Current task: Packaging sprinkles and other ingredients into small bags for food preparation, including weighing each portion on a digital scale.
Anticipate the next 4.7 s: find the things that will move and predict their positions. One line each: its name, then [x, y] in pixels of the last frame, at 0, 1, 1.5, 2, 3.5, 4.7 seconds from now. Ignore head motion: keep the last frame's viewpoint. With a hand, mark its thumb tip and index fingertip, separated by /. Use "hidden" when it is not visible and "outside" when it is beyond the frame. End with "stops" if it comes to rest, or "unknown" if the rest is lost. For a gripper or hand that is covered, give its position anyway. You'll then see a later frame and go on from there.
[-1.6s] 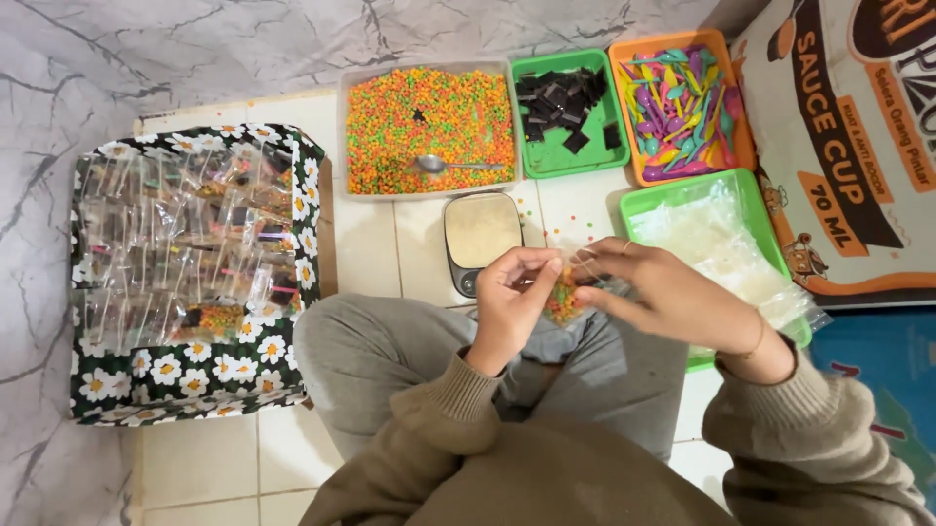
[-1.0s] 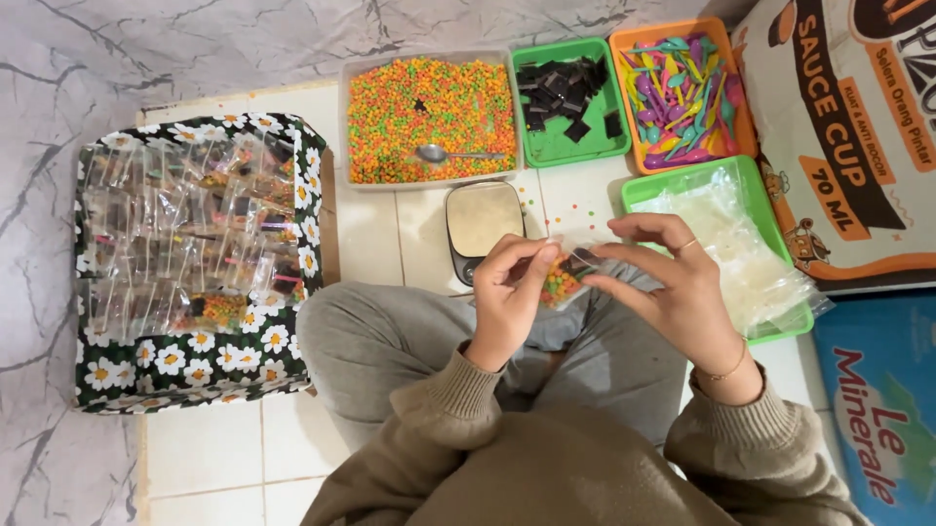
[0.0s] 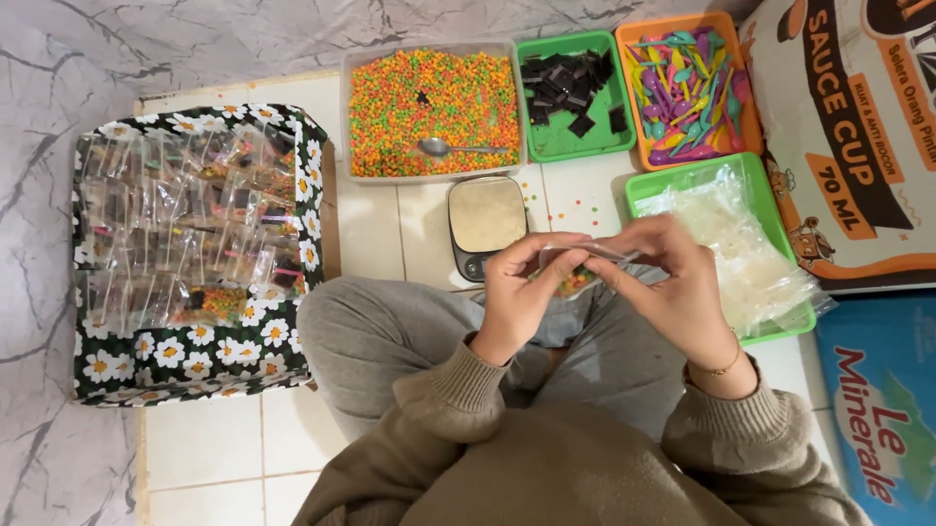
clear bag filled with colorful sprinkles: [579, 272] [565, 268] [539, 248] [173, 324] [211, 327] [222, 325]
left hand: [587, 257]/[583, 239] [568, 257]/[565, 246] [520, 238]/[517, 230] [108, 339]/[104, 334] [219, 342]/[171, 355] [229, 340]/[166, 347]
right hand: [590, 270]/[612, 239] [575, 261]/[578, 252] [561, 257]/[575, 200] [542, 253]/[538, 217] [549, 277]/[542, 255] [547, 278]/[540, 257]

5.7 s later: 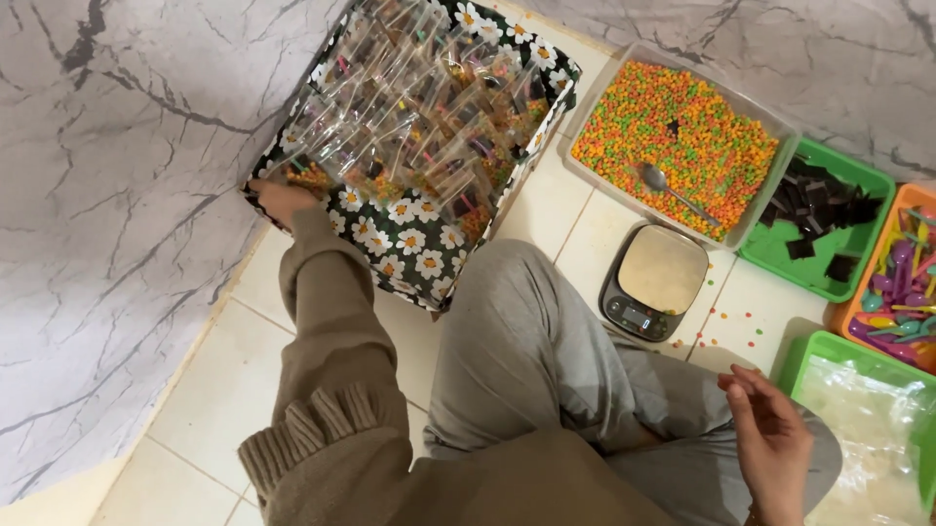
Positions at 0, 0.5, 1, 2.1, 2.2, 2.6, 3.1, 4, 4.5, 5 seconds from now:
clear bag filled with colorful sprinkles: [303, 172] [346, 167] stops
small clear zip bag: hidden hidden hidden [905, 403] [908, 404] [875, 386] [894, 408] [900, 415] [882, 426] [887, 438]
left hand: [271, 168]/[267, 175] [292, 173]/[286, 190] [584, 190]/[588, 182] [843, 411]/[847, 382] [860, 404]/[862, 377] [860, 399]/[859, 380] [868, 414]/[868, 392] [883, 445]/[882, 424] [887, 455]/[880, 441] [881, 460]/[867, 447]
right hand: [717, 392]/[716, 370] [742, 410]/[742, 390] outside outside outside outside outside [881, 460]/outside [908, 478]/[918, 454] [903, 482]/[916, 459]

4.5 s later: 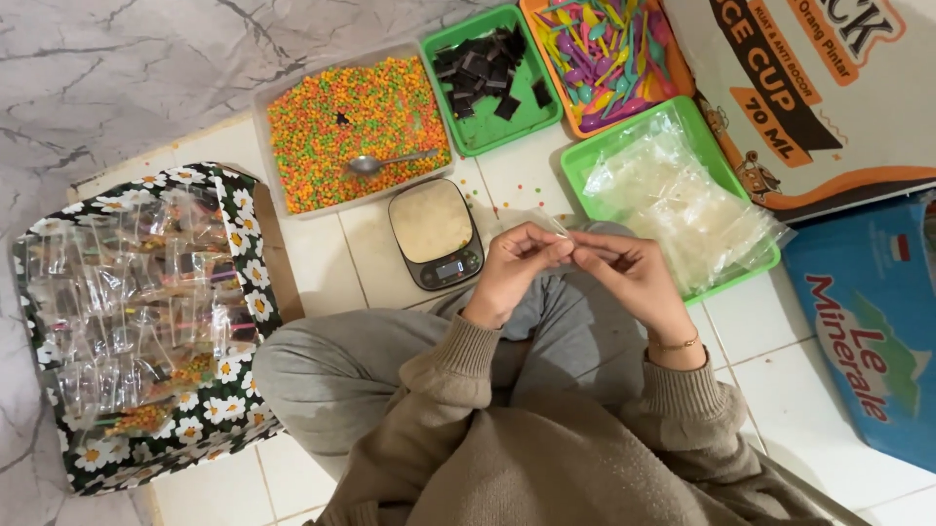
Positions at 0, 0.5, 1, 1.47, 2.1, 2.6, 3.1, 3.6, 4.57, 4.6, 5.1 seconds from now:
small clear zip bag: [544, 234] [558, 236] [533, 220] [530, 230] [544, 219] [527, 201] [528, 202] [538, 202] [515, 210] [514, 211] [470, 223]
small pink plastic spoon: hidden hidden hidden hidden hidden hidden [606, 134] [575, 184] [522, 199] [518, 201] [474, 217]
left hand: [569, 245]/[564, 238] [577, 248]/[567, 248] [552, 245]/[547, 244] [556, 274]/[551, 186] [564, 241]/[546, 167] [551, 232]/[529, 161] [551, 223]/[516, 155] [562, 228]/[526, 153] [542, 224]/[506, 163] [540, 223]/[504, 162] [505, 239]/[463, 176]
right hand: [575, 254]/[571, 232] [584, 255]/[572, 236] [559, 235]/[553, 213] [558, 240]/[547, 222] [627, 120]/[626, 111] [612, 104]/[608, 104] [611, 125]/[613, 129] [575, 182]/[574, 184] [520, 192]/[509, 206] [518, 189]/[502, 208] [483, 225]/[479, 226]

